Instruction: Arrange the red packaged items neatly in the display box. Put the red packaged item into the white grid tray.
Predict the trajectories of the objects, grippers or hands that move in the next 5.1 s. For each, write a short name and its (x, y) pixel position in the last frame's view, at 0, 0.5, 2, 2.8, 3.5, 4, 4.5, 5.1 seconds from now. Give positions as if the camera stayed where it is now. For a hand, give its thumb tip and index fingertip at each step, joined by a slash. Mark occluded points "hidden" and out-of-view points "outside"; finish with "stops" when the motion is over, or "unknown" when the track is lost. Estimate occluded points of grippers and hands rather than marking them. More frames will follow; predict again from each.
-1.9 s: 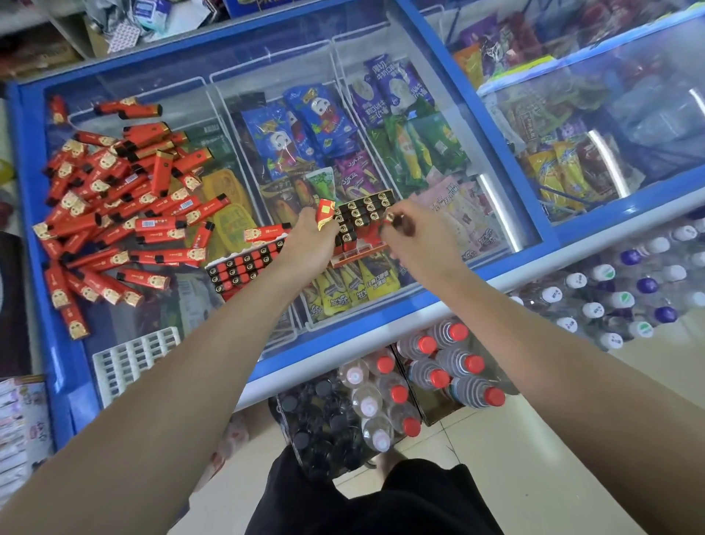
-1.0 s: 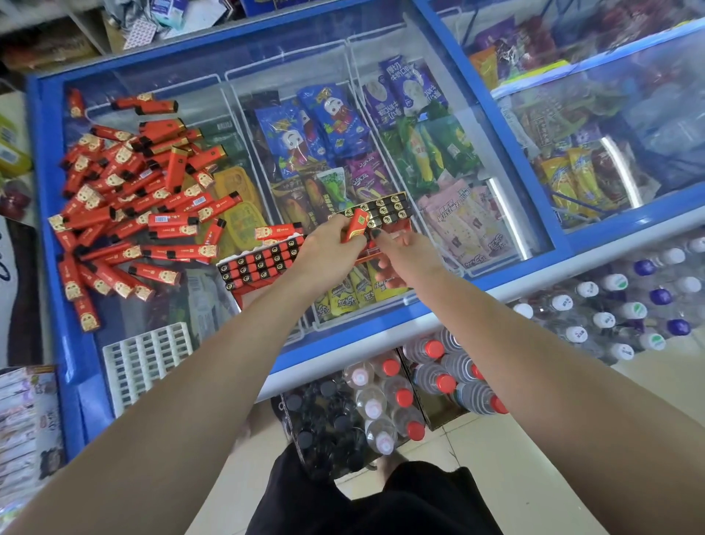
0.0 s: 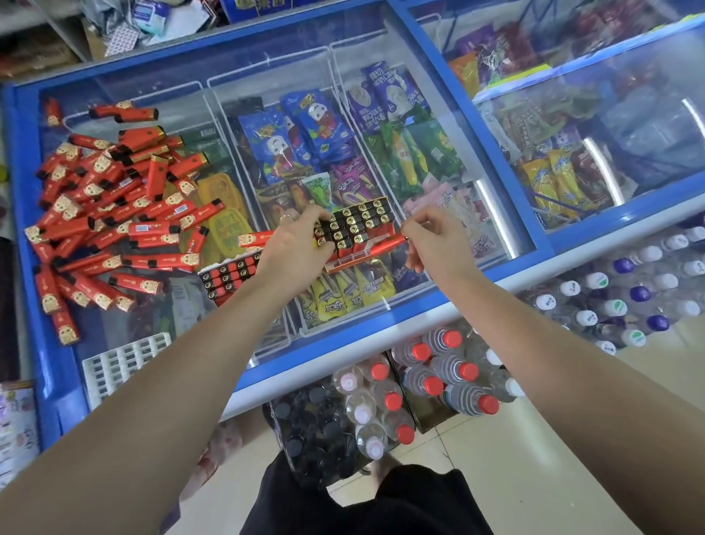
red lighter: (388, 245) (375, 233) hidden hidden hidden hidden hidden hidden
bunch of red and gold lighters: hidden hidden hidden hidden (180, 151) (192, 168) (186, 135) (173, 184)
left hand: (331, 239)/(327, 213) (333, 239)/(327, 219) (219, 233)/(213, 208) (89, 206)/(80, 178) (148, 159)/(130, 114) (157, 168)/(149, 136) (113, 120)/(117, 122) (118, 114)/(125, 127)
right hand: (406, 231)/(406, 235) (376, 232)/(381, 233) (295, 210)/(305, 225) (154, 180)/(151, 176) (183, 154)/(184, 143) (192, 177)/(195, 160) (182, 152)/(188, 134) (174, 190)/(165, 173)

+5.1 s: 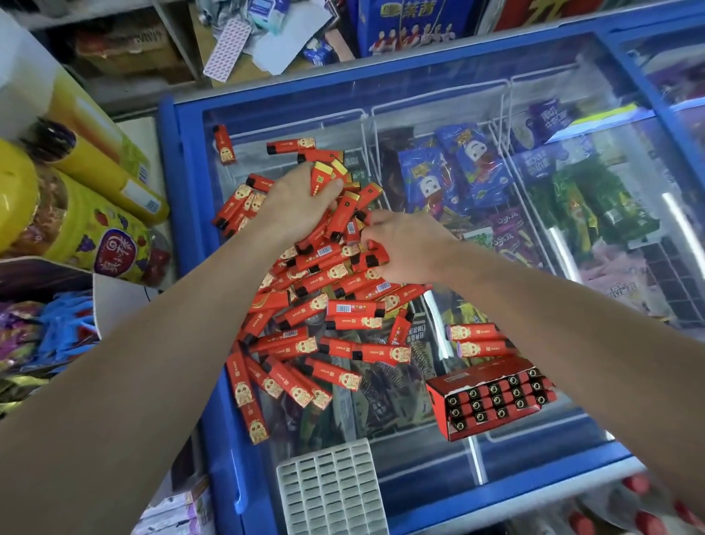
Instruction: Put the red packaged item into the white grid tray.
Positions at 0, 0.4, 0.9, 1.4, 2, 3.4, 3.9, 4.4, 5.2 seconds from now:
red lighter display box: (489, 398) (489, 398) (489, 398) (489, 398) (489, 398) (483, 392) (481, 381) (481, 379) (483, 387)
bunch of red and gold lighters: (326, 176) (338, 187) (344, 209) (335, 187) (417, 263) (419, 433) (427, 418) (434, 416) (423, 428)
bunch of red and gold lighters: (374, 254) (379, 228) (370, 204) (394, 198) (498, 294) (528, 455) (496, 460) (513, 445) (541, 451)
left hand: (340, 175)/(332, 184) (347, 202)/(332, 199) (354, 225)/(339, 202) (351, 196)/(340, 190) (454, 265)/(434, 269) (463, 442)/(449, 432) (464, 441)/(452, 419) (465, 428)/(447, 410) (467, 440)/(454, 431)
right hand: (378, 264)/(362, 238) (383, 238)/(375, 215) (368, 228)/(358, 198) (381, 213)/(392, 202) (465, 269)/(458, 280) (507, 446)/(503, 428) (482, 451)/(468, 440) (502, 436)/(501, 430) (514, 440)/(503, 431)

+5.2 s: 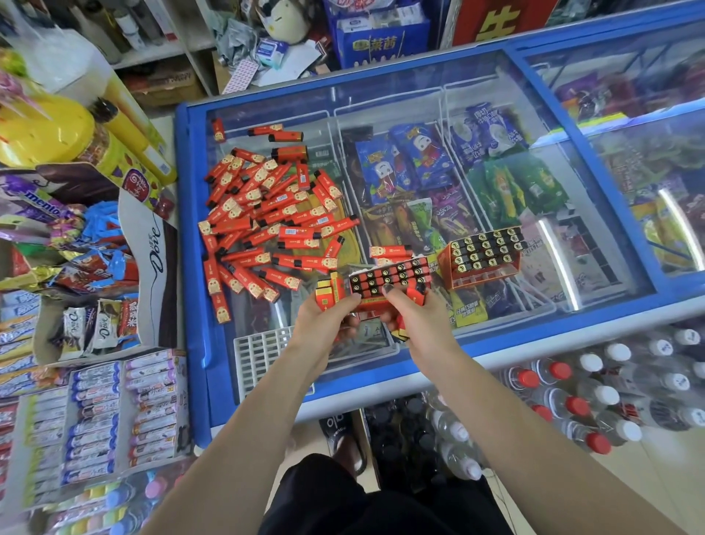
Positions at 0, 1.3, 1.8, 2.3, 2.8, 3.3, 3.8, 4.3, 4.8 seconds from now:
bunch of red and gold lighters: (328, 291) (340, 294) (344, 290) (348, 290) (347, 290) (378, 303) (369, 299) (351, 287) (352, 286)
bunch of red and gold lighters: (409, 304) (414, 311) (406, 306) (406, 309) (415, 320) (415, 315) (419, 316) (435, 319) (421, 306)
left hand: (357, 297)/(353, 298) (359, 305)/(353, 293) (371, 296)/(357, 285) (374, 294)/(358, 283) (373, 288)/(343, 278) (412, 318)/(391, 304) (396, 316)/(383, 316) (374, 295)/(366, 286) (369, 293)/(349, 272)
right hand: (386, 291)/(387, 296) (395, 304)/(393, 301) (385, 299)/(390, 294) (390, 297)/(396, 300) (411, 288)/(396, 306) (402, 279)/(407, 278) (405, 276)/(400, 282) (419, 284)/(421, 289) (405, 301)/(403, 294)

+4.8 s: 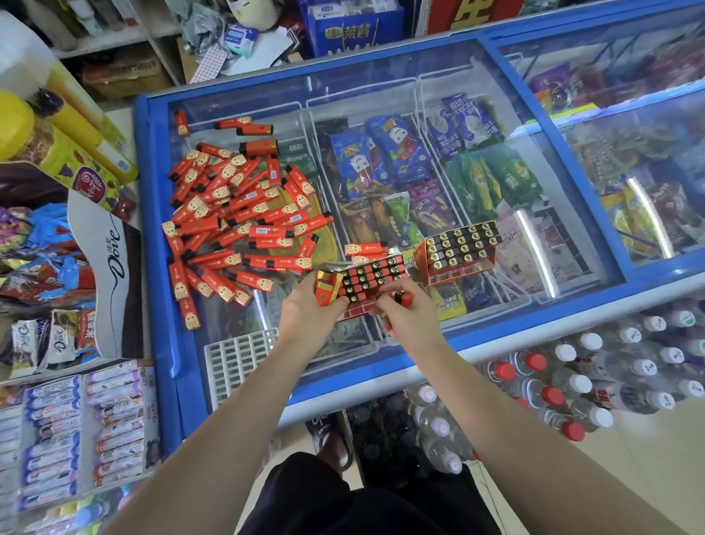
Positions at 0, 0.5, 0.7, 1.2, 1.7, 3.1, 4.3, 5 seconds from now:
bunch of red and gold lighters: (327, 287) (326, 289) (327, 289) (329, 290) (329, 291) (349, 300) (322, 294) (322, 300)
bunch of red and gold lighters: (398, 306) (387, 330) (392, 327) (413, 298) (399, 301) hidden hidden hidden
left hand: (344, 294)/(324, 272) (344, 294)/(320, 272) (345, 295)/(322, 273) (345, 296)/(318, 269) (346, 296)/(326, 272) (379, 305)/(367, 296) (343, 295)/(321, 284) (344, 299)/(326, 297)
right hand: (381, 301)/(379, 293) (364, 298)/(374, 305) (375, 286)/(381, 297) (403, 292)/(393, 279) (390, 302)/(384, 287) (366, 291)/(363, 287) (414, 290)/(414, 278) (407, 285)/(410, 270)

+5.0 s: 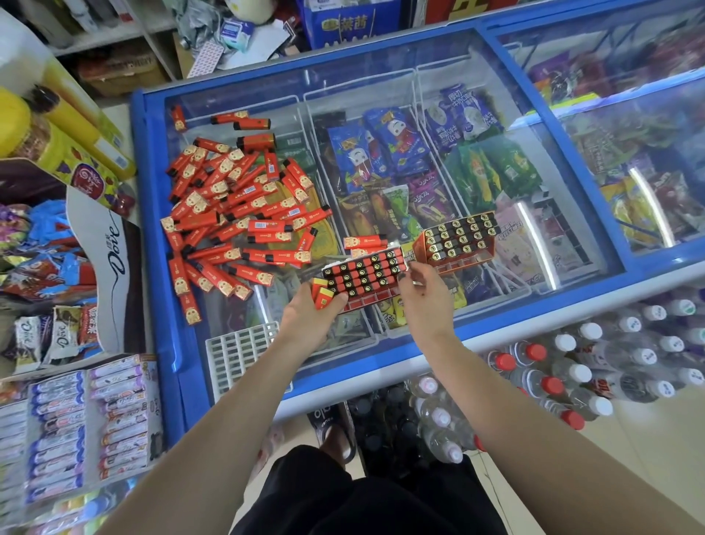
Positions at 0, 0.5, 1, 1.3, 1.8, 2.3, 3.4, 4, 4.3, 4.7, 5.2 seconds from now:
bunch of red and gold lighters: (322, 293) (326, 305) (319, 296) (305, 313) (314, 327) (320, 332) hidden hidden hidden hidden hidden
left hand: (343, 291)/(325, 290) (331, 283)/(332, 298) (326, 282)/(325, 290) (303, 300)/(312, 310) (312, 316)/(311, 312) (317, 325)/(323, 320) (335, 296)/(325, 302) (337, 297)/(332, 301) stops
right hand: (406, 277)/(409, 262) (396, 277)/(403, 282) (321, 333)/(328, 313) (357, 326)/(356, 298) (360, 327)/(356, 318) (340, 314)/(346, 311) (368, 303)/(364, 301) (361, 309)/(355, 298) (360, 306)/(365, 301) (359, 307)/(358, 302) (360, 301)/(359, 309)

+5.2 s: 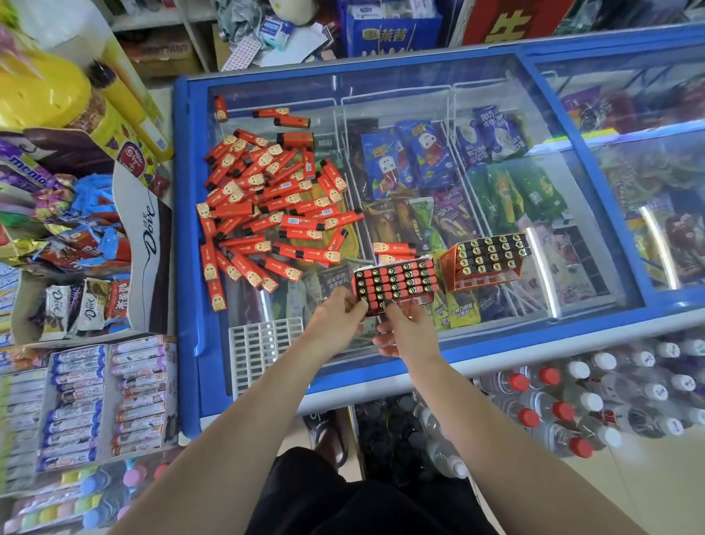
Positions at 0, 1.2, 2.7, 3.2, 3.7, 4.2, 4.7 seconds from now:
bunch of red and gold lighters: hidden (284, 131) (281, 112) (295, 122) (376, 164) (470, 293) (476, 325)
red lighter: hidden hidden hidden (244, 140) (311, 176) (393, 292) (413, 300)
left hand: (363, 299)/(359, 304) (240, 210)/(239, 194) (247, 136)/(241, 133) (248, 138)/(241, 136) (323, 178)/(323, 180) (401, 290)/(397, 283) (404, 290)/(401, 282)
right hand: (388, 306)/(385, 314) (300, 181)/(298, 169) (295, 127)/(291, 100) (302, 142)/(311, 137) (356, 158)/(349, 155) (439, 288)/(435, 283) (450, 324)/(449, 311)

